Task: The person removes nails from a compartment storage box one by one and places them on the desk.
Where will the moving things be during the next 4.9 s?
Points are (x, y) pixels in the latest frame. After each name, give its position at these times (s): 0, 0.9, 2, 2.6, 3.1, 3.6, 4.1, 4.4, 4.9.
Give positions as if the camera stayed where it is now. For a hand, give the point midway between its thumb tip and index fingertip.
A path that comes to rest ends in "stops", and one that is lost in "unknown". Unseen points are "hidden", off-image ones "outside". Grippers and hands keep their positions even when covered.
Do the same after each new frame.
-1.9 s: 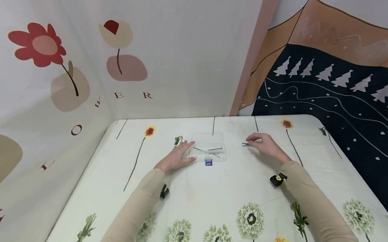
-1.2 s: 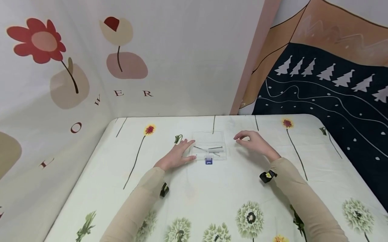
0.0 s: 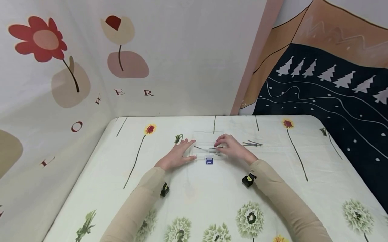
thin gray metal nail: (215, 149) hidden (220, 150) (218, 149) (216, 148) (225, 146) (235, 144) (240, 142) (246, 141)
right hand: (210, 149) (211, 152) (213, 153) (213, 151) (215, 147) (218, 146) (229, 144) (235, 143) (241, 141)

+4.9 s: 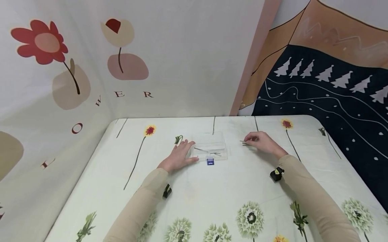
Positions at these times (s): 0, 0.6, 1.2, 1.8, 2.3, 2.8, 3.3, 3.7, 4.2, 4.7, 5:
right hand: (240, 142) (240, 139) (239, 138) (228, 142) (220, 145) (217, 150) (216, 153) (217, 153) (217, 152) stops

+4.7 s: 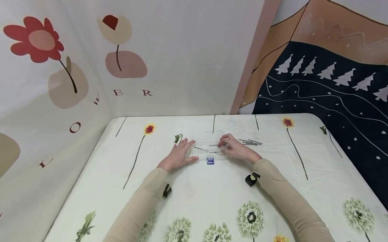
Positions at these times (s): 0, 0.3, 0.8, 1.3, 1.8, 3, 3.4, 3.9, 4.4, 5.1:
thin gray metal nail: (215, 145) (216, 145) (216, 148) (216, 149) (215, 148) (238, 142) (248, 142) (254, 141) (252, 141) hidden
right hand: (215, 150) (216, 148) (217, 149) (218, 151) (217, 149) (238, 139) (247, 139) (256, 138) (249, 139) (244, 142)

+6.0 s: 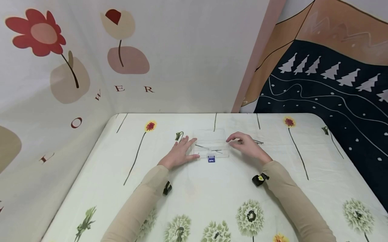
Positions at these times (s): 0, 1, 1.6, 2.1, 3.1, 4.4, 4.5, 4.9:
thin gray metal nail: (202, 147) (202, 147) (202, 147) (202, 146) (202, 145) (209, 143) (211, 143) (219, 145)
right hand: (223, 143) (203, 145) (199, 146) (199, 147) (200, 146) (208, 143) (210, 143) (218, 144)

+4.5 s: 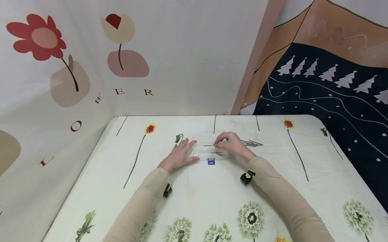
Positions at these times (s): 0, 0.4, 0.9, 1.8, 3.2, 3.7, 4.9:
thin gray metal nail: (210, 145) (218, 147) (229, 146) (247, 145) stops
right hand: (209, 145) (218, 146) (229, 146) (248, 147) (251, 144) (239, 145) (207, 151)

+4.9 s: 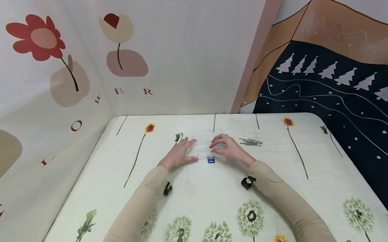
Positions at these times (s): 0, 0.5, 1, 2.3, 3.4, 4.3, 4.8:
thin gray metal nail: hidden hidden hidden (199, 156) (202, 154) (218, 152) (231, 151)
right hand: (207, 150) (199, 152) (196, 156) (191, 157) (198, 153) (216, 150) (227, 150)

